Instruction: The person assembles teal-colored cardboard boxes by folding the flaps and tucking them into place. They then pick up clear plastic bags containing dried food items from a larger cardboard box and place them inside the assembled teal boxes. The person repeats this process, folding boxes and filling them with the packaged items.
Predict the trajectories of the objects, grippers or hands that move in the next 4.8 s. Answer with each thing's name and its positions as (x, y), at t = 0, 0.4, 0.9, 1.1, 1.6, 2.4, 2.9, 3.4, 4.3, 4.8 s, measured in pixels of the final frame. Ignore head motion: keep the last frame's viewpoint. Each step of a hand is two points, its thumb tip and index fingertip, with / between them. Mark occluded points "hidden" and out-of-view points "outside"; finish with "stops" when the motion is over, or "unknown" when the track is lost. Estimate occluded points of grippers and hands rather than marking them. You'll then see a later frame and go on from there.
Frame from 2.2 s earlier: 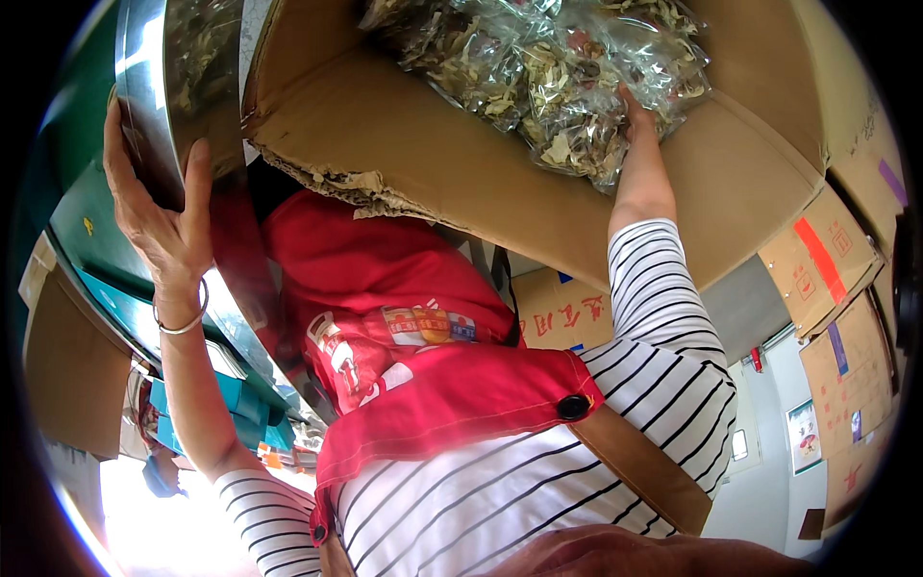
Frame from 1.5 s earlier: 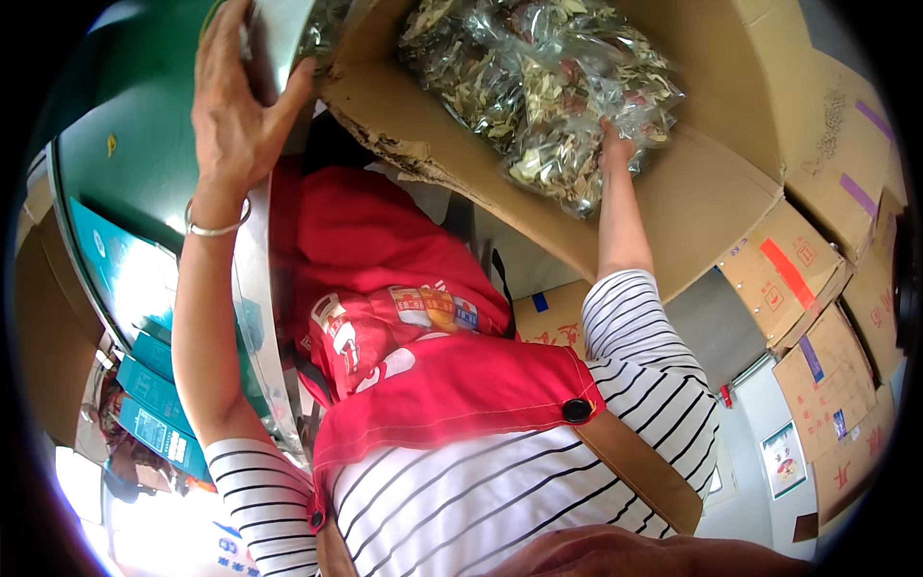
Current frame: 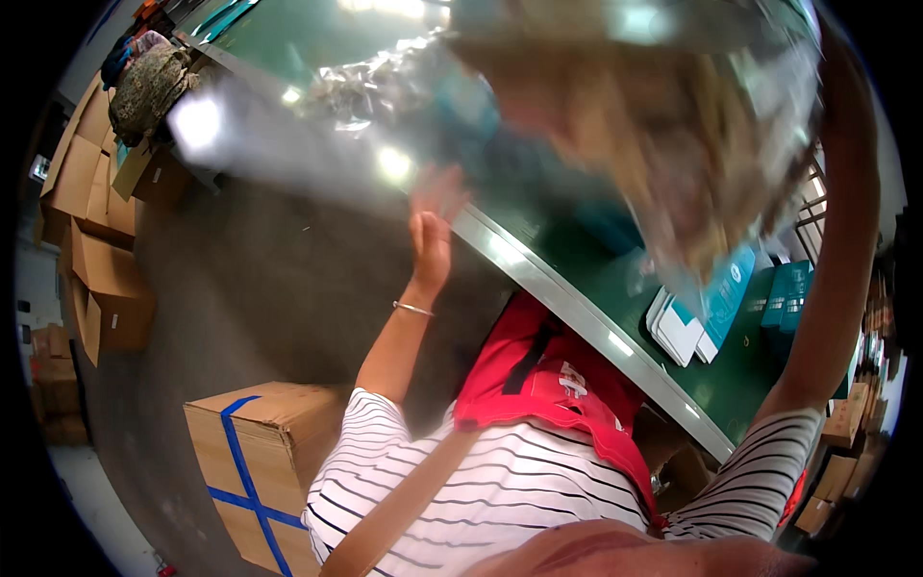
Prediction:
large bunch of clear bags of dried food: (649, 130) (347, 19) (378, 87) (384, 82) (399, 82) stops
small bunch of clear bags of dried food: hidden hidden hidden hidden hidden hidden hidden (626, 450) (627, 469) (620, 468)
left hand: (424, 215)/(433, 168) (382, 137)/(341, 130) (391, 152)/(347, 134) (394, 152)/(357, 125) (387, 148)/(343, 130) (399, 158)/(364, 147) (433, 171)/(404, 159) (438, 178)/(410, 164) (446, 208)/(418, 182) (447, 185)/(419, 171)
right hand: (821, 74)/(814, 66) outside (387, 45)/(429, 29) (392, 28)/(422, 31) outside (552, 524)/(548, 527) (600, 478)/(580, 497) (633, 421)/(626, 459) (633, 444)/(607, 477) (620, 469)/(614, 480)

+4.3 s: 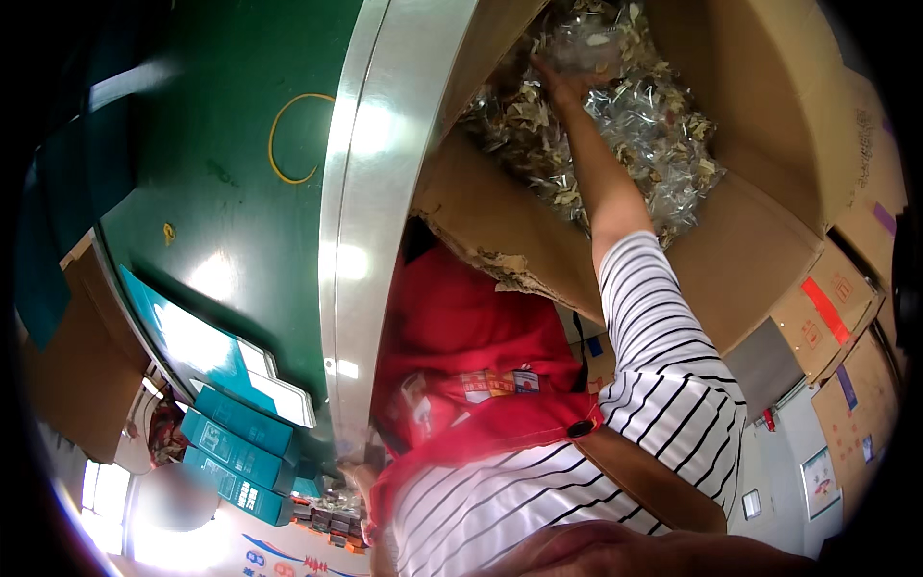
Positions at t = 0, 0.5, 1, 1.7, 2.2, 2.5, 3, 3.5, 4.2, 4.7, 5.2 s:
small bunch of clear bags of dried food: (584, 50) (585, 59) (734, 146) (234, 27) (295, 56) (276, 129) (260, 199) (258, 399) (307, 488) (332, 509) (321, 459)
single clear bag of dried food: hidden hidden (697, 141) (137, 254) (161, 254) stops
left hand: (351, 443)/(349, 448) (339, 441)/(342, 443) (335, 441)/(340, 427) (360, 438)/(365, 429) (378, 438)/(376, 431) (358, 451)/(354, 439) (357, 446)/(352, 429) (335, 466)/(285, 394) (352, 529)/(336, 521) (335, 522)/(331, 514) (312, 478)/(314, 478)
right hand: (528, 61)/(603, 79) (585, 69)/(609, 62) (714, 189)/(706, 157) (217, 75)/outside outside (443, 200)/(384, 112) (335, 270)/(330, 254) (394, 512)/(373, 466) (344, 542)/(308, 535) (339, 372)/(325, 376) (345, 379)/(333, 380)

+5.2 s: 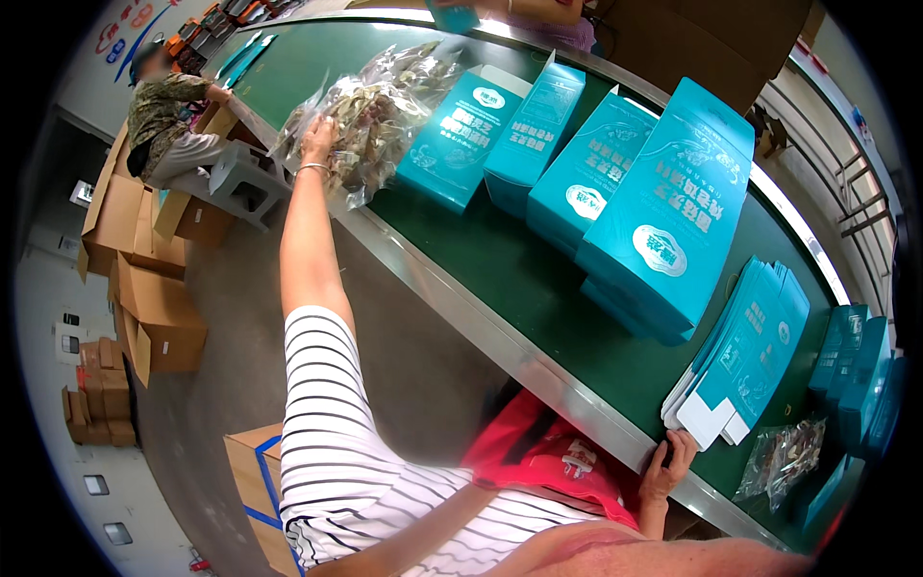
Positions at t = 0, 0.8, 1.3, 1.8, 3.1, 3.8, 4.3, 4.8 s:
small bunch of clear bags of dried food: (350, 133) (336, 150) stops
teal cardboard box: (747, 351) (747, 351) (747, 351) (747, 351) (740, 349) (735, 344) (743, 434) (799, 464)
left hand: (344, 112)/(333, 109) (345, 208)/(329, 184) (664, 388)/(689, 356) (679, 371)/(685, 323) (691, 366)/(692, 322) (683, 331)/(680, 290) (729, 442)/(754, 402) (714, 525)/(770, 510)
right hand: (667, 447)/(671, 437) (662, 439)/(668, 431) (710, 448)/(728, 437) (733, 417)/(757, 401) (739, 404)/(754, 382) (737, 399)/(749, 378) (748, 444)/(781, 426) (801, 520)/(818, 489)

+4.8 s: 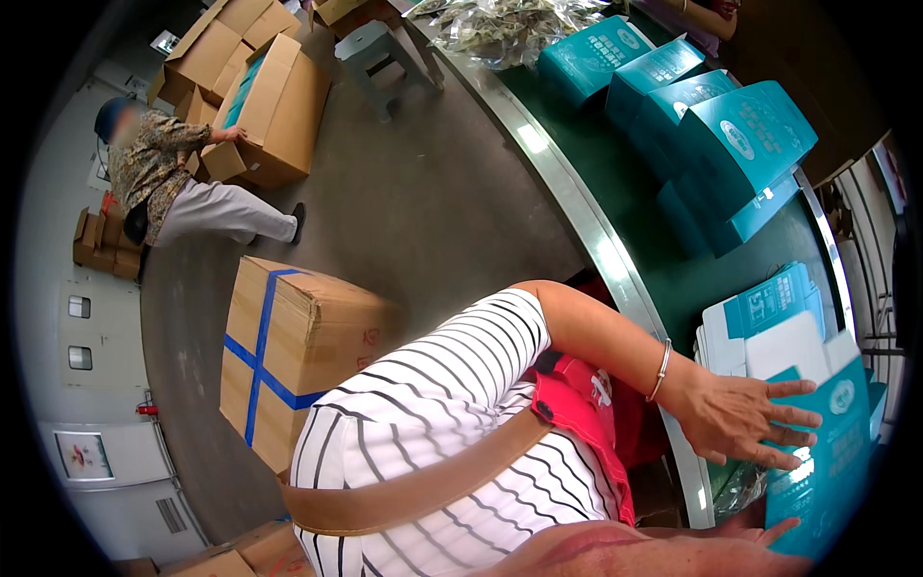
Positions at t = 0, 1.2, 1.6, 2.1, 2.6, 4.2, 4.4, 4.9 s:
teal cardboard box: (815, 433) (737, 402) (716, 406) (740, 390) (763, 425) (700, 370) (707, 362) (720, 358)
left hand: (731, 469)/(794, 453) (706, 348)/(711, 349) (709, 369)/(730, 351) (669, 422)/(757, 389) (731, 345)/(765, 363) (715, 353)/(725, 341) (704, 338)/(713, 326) (655, 359)/(668, 349)
right hand: (803, 506)/(815, 489) (750, 466)/(749, 455) (719, 463)/(724, 438) (720, 481)/(724, 432) unknown

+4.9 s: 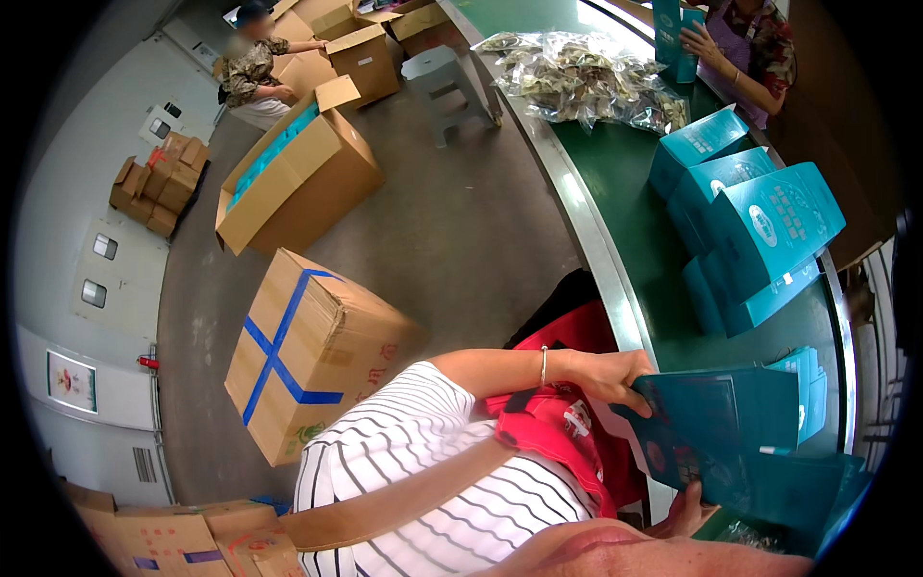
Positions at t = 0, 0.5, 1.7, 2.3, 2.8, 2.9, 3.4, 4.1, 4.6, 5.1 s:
teal cardboard box: (707, 433) (707, 431) (612, 298) (590, 328) (574, 346) (574, 346) (575, 354) (579, 350) (568, 332) (570, 333)
left hand: (645, 418)/(660, 412) (637, 409)/(647, 405) (569, 269)/(581, 278) (574, 308)/(594, 271) (563, 302)/(579, 291) (562, 295)/(580, 292) (568, 294)/(577, 296) (570, 289)/(579, 286) (562, 271)/(573, 268) (563, 271)/(574, 268)
right hand: (691, 484)/(721, 462) (697, 478)/(716, 460) (633, 330)/(628, 309) (610, 341)/(635, 321) (599, 358)/(612, 346) (607, 358)/(617, 346) (612, 363)/(619, 356) (619, 346)/(643, 329) outside/(584, 529) outside/(565, 537)

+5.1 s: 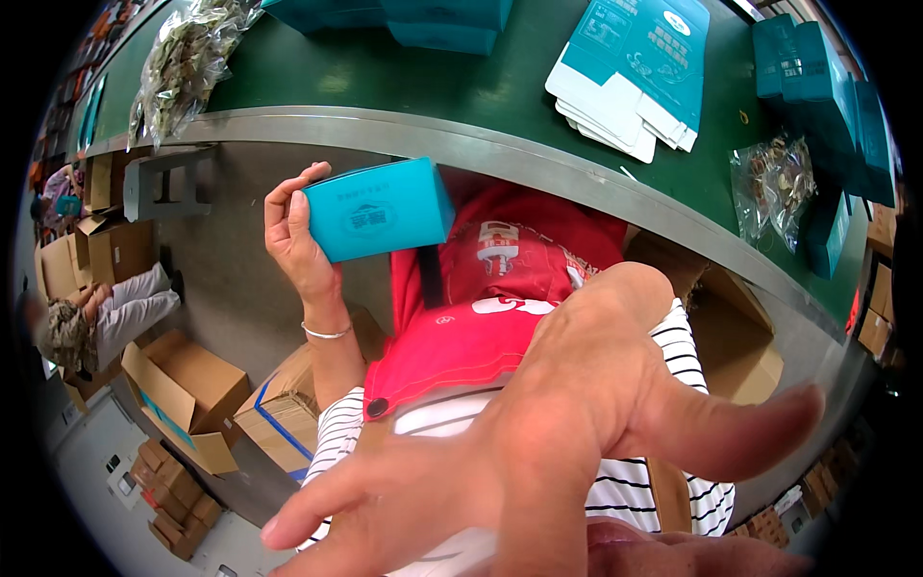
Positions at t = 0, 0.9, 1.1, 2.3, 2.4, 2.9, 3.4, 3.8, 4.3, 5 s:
teal cardboard box: (378, 209) (268, 225) (242, 143) outside outside outside stops
teal cardboard box: (635, 65) (635, 65) (635, 65) (635, 65) (635, 65) (635, 65) (642, 54) (647, 57) (712, 120) (671, 148)
left hand: (296, 192)/(302, 177) (231, 377)/(174, 292) (298, 276)/(186, 242) outside outside outside (589, 85)/(565, 42) (582, 65)/(575, 34) (299, 57)/(272, 44) (216, 70)/(184, 83)
right hand: outside (371, 281)/(329, 150) (365, 253)/(324, 129) (615, 207)/(627, 172) (629, 214)/(643, 183) (701, 142)/(721, 128) (698, 120)/(705, 110) (704, 128)/(712, 105) (740, 215)/(747, 175) (705, 236)/(712, 204)

